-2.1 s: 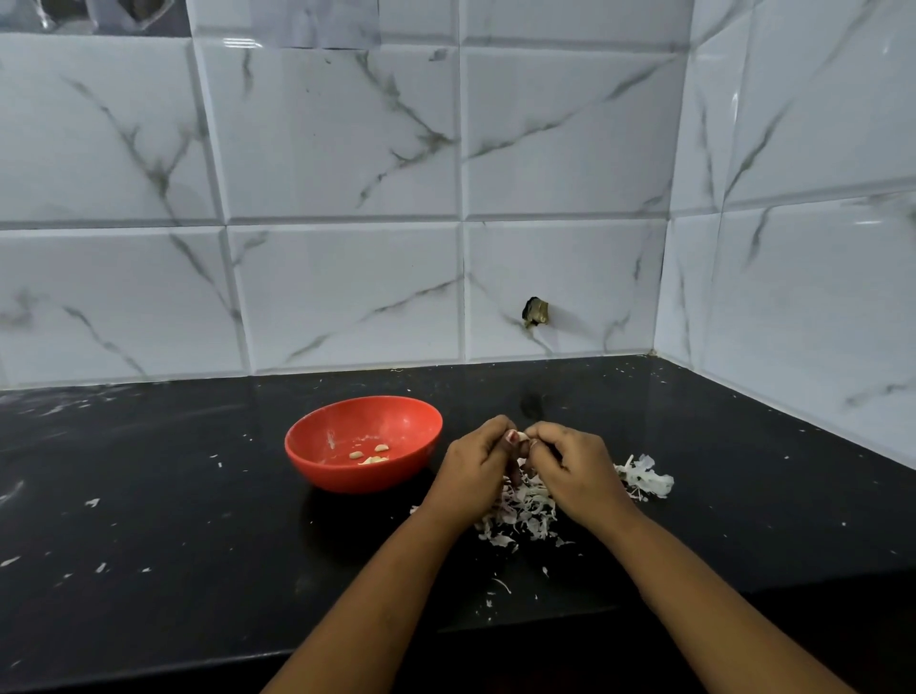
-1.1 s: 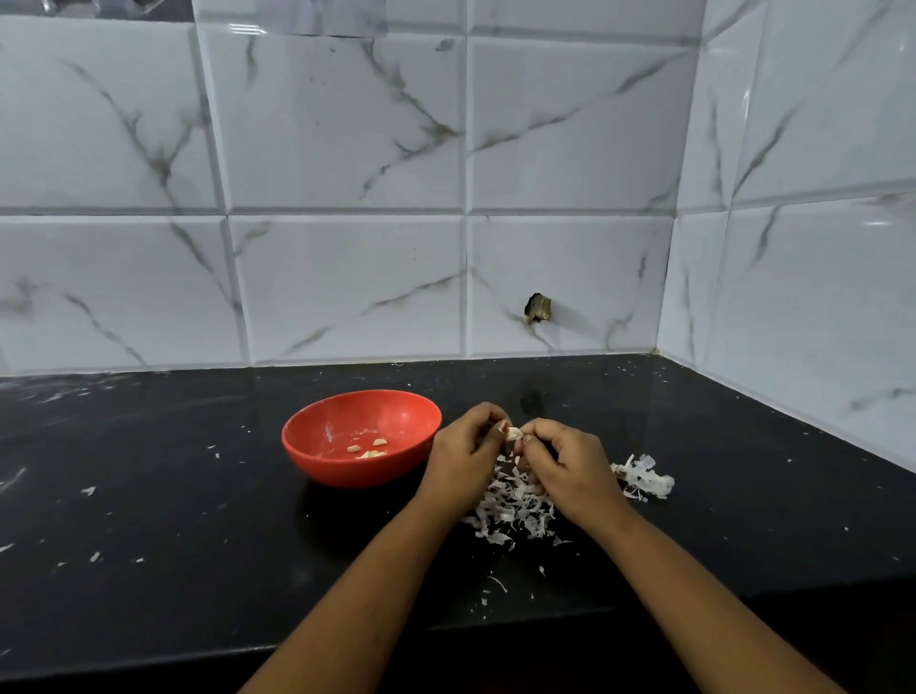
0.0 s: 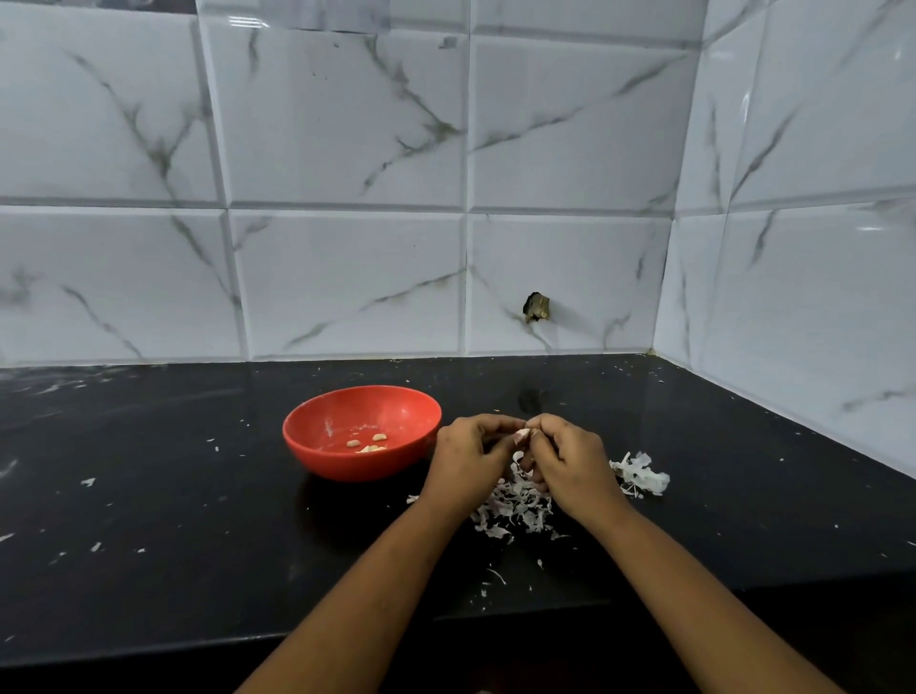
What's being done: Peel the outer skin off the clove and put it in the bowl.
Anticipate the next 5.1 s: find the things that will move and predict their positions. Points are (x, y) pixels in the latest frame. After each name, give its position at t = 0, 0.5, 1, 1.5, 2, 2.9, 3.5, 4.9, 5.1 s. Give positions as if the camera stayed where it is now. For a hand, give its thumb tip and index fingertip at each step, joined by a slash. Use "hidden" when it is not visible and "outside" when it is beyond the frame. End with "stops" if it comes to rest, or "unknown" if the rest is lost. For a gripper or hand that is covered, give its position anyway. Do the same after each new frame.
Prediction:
garlic clove: hidden hidden hidden hidden hidden hidden (520, 427) (502, 438) (503, 438)
left hand: (516, 435)/(529, 426) (496, 431)/(514, 428) (486, 426)/(509, 421) (515, 425)/(518, 430) (505, 425)/(521, 421) (417, 381)/(413, 388) (451, 399)/(475, 401) (503, 439)/(493, 462) (499, 438)/(496, 464)
right hand: (535, 433)/(517, 444) (531, 431)/(513, 441) (538, 430)/(521, 439) (532, 429)/(513, 436) (536, 421)/(517, 428) (550, 446)/(523, 435) (518, 429)/(512, 419) (503, 444)/(500, 436) (505, 442)/(500, 433)

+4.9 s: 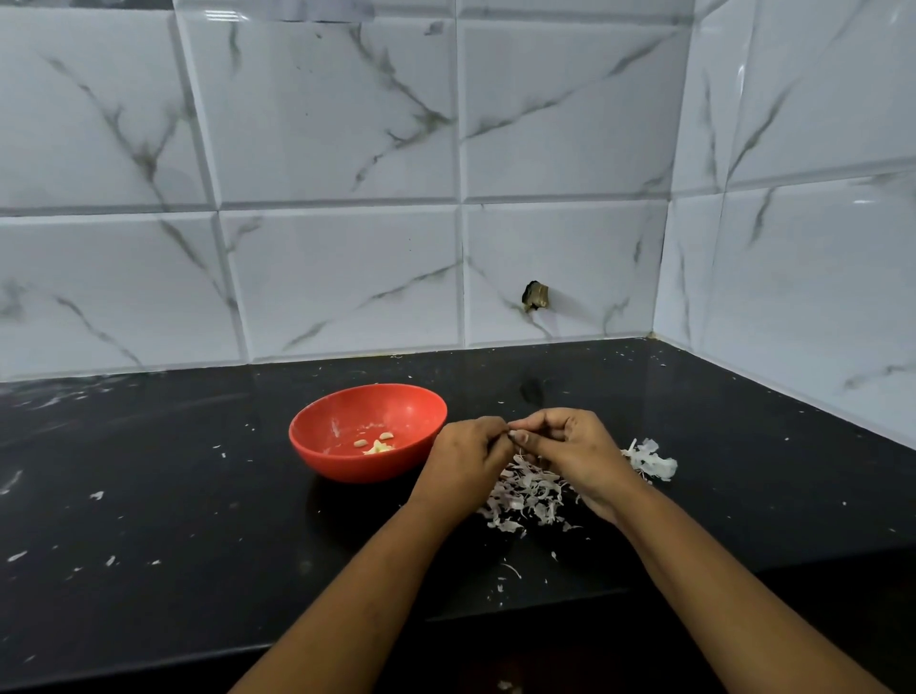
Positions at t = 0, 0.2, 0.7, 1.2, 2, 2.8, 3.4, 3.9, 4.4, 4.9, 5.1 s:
garlic clove: (510, 432) (511, 432) (511, 437) (517, 424) (508, 433) (504, 427) (513, 424) (534, 407) (512, 422) (505, 425) (505, 426)
left hand: (511, 433)/(501, 456) (506, 432)/(505, 458) (506, 437)/(496, 462) (510, 438)/(500, 456) (503, 435)/(506, 433) (497, 428)/(502, 429) (503, 424)/(505, 433) (513, 434)/(515, 439) (502, 418)/(510, 426) (503, 417)/(500, 439) (502, 420)/(500, 443)
right hand: (511, 438)/(508, 430) (513, 436)/(507, 428) (512, 436)/(503, 434) (519, 429)/(507, 412) (509, 439)/(502, 425) (508, 435)/(501, 421) (515, 426)/(510, 415) (537, 408)/(530, 395) (516, 424)/(510, 416) (507, 432)/(499, 444) (510, 432)/(504, 441)

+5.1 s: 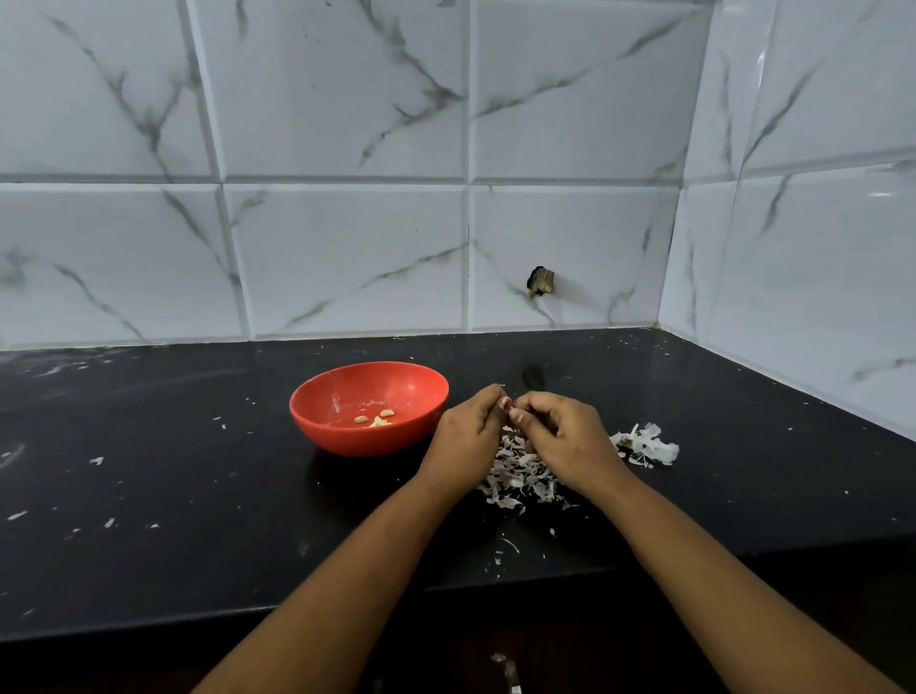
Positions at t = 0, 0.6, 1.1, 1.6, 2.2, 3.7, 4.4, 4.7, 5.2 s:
left hand: (504, 399)/(502, 422) (500, 393)/(506, 423) (520, 397)/(509, 420) (506, 400)/(513, 419) (509, 390)/(513, 416) (512, 407)/(518, 407) (432, 346)/(435, 346) (416, 355)/(419, 357) (496, 417)/(499, 416)
right hand: (512, 411)/(505, 420) (514, 408)/(507, 415) (522, 406)/(508, 411) (525, 408)/(512, 403) (541, 406)/(529, 406) (521, 404)/(517, 404) (533, 401)/(513, 402) (539, 407)/(505, 405) (533, 438)/(520, 445)

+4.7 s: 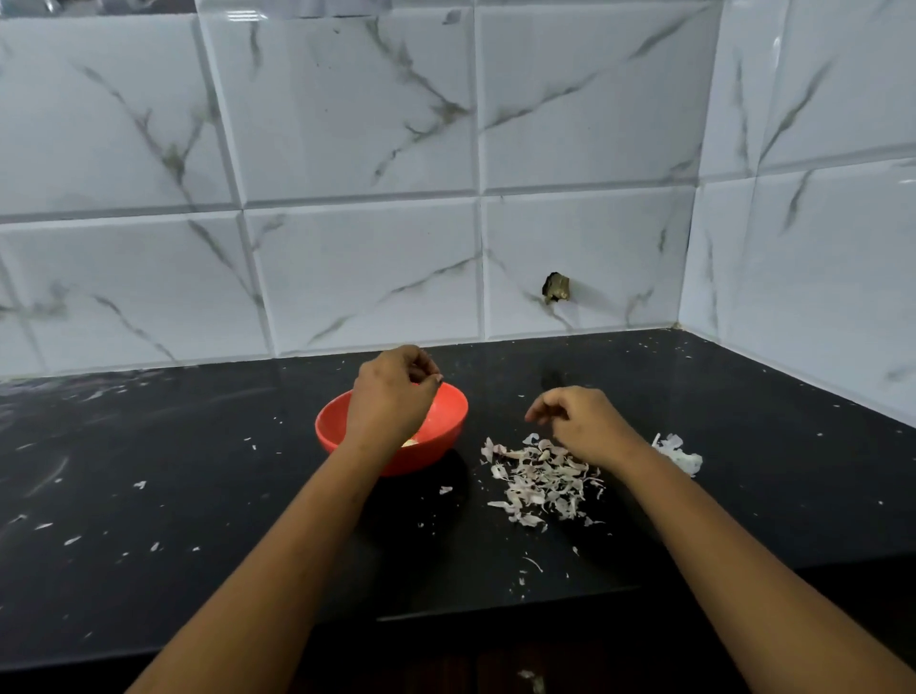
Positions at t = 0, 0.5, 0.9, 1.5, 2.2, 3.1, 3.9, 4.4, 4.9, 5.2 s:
small garlic clove: hidden hidden (569, 412) (475, 388) hidden hidden hidden hidden hidden hidden
garlic clove: hidden hidden hidden hidden (566, 417) (550, 417) (537, 418) (538, 429) stops
left hand: (435, 375)/(438, 378) (515, 434)/(518, 433) (512, 426)/(523, 414) (480, 387)/(480, 384) (414, 420)/(411, 414) (541, 425)/(541, 420) (531, 416)/(532, 404) (530, 423)/(536, 417) (524, 425)/(523, 423) (510, 495)/(514, 468)
right hand: (558, 421)/(524, 420) (553, 453)/(541, 459) (559, 401)/(556, 409) (542, 397)/(534, 399) (567, 409)/(551, 410) (547, 416)/(543, 412) (538, 422)/(526, 408) (535, 433)/(531, 429) stops

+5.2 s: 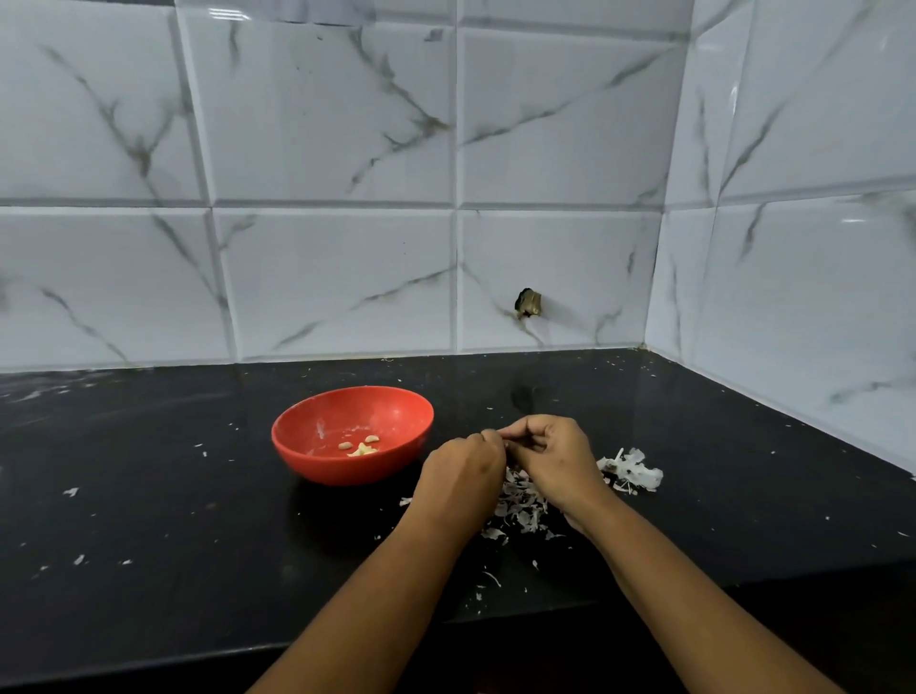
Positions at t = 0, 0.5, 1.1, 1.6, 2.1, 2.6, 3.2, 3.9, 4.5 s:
garlic clove: (504, 442) (494, 447) (499, 432) (495, 430) (494, 430) (493, 434) (501, 425) stops
left hand: (473, 507)/(477, 479) (487, 441)/(479, 453) (490, 436)/(493, 426) (489, 431)/(493, 432) (488, 430)/(490, 431) (482, 434)/(491, 437) (496, 427)/(493, 414) (492, 424)/(492, 423) (489, 433)/(495, 436)
right hand: (497, 445)/(492, 437) (493, 451)/(487, 444) (497, 439)/(496, 422) (495, 441)/(495, 424) (495, 441)/(495, 425) (494, 446)/(494, 432) (503, 431)/(505, 415) (498, 432)/(490, 417) (497, 431)/(489, 421)

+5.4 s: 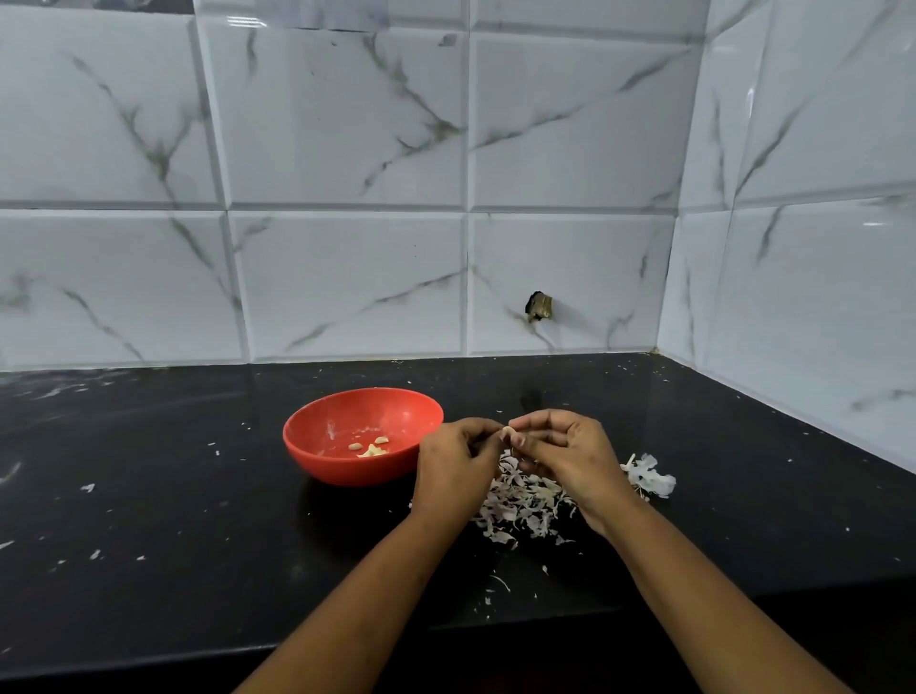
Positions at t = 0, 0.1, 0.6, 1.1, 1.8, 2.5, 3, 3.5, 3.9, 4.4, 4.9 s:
garlic clove: (508, 431) (508, 430) (506, 428) (502, 433) (531, 414) (507, 431) (504, 438) (505, 443) (507, 435) stops
left hand: (503, 431)/(511, 433) (503, 430)/(513, 433) (504, 429)/(513, 431) (499, 434)/(507, 442) (490, 434)/(495, 447) (502, 432)/(498, 430) (491, 434)/(495, 435) (495, 436)/(495, 436) (497, 440)/(514, 429) (496, 430)/(511, 433) (492, 433)/(507, 436)
right hand: (507, 436)/(506, 428) (506, 437)/(506, 430) (509, 436)/(507, 427) (503, 441)/(499, 430) (529, 417)/(519, 402) (508, 435)/(506, 426) (511, 446)/(498, 433) (512, 449)/(502, 441) (510, 444)/(516, 430) (519, 440)/(507, 431) (525, 435)/(505, 430)

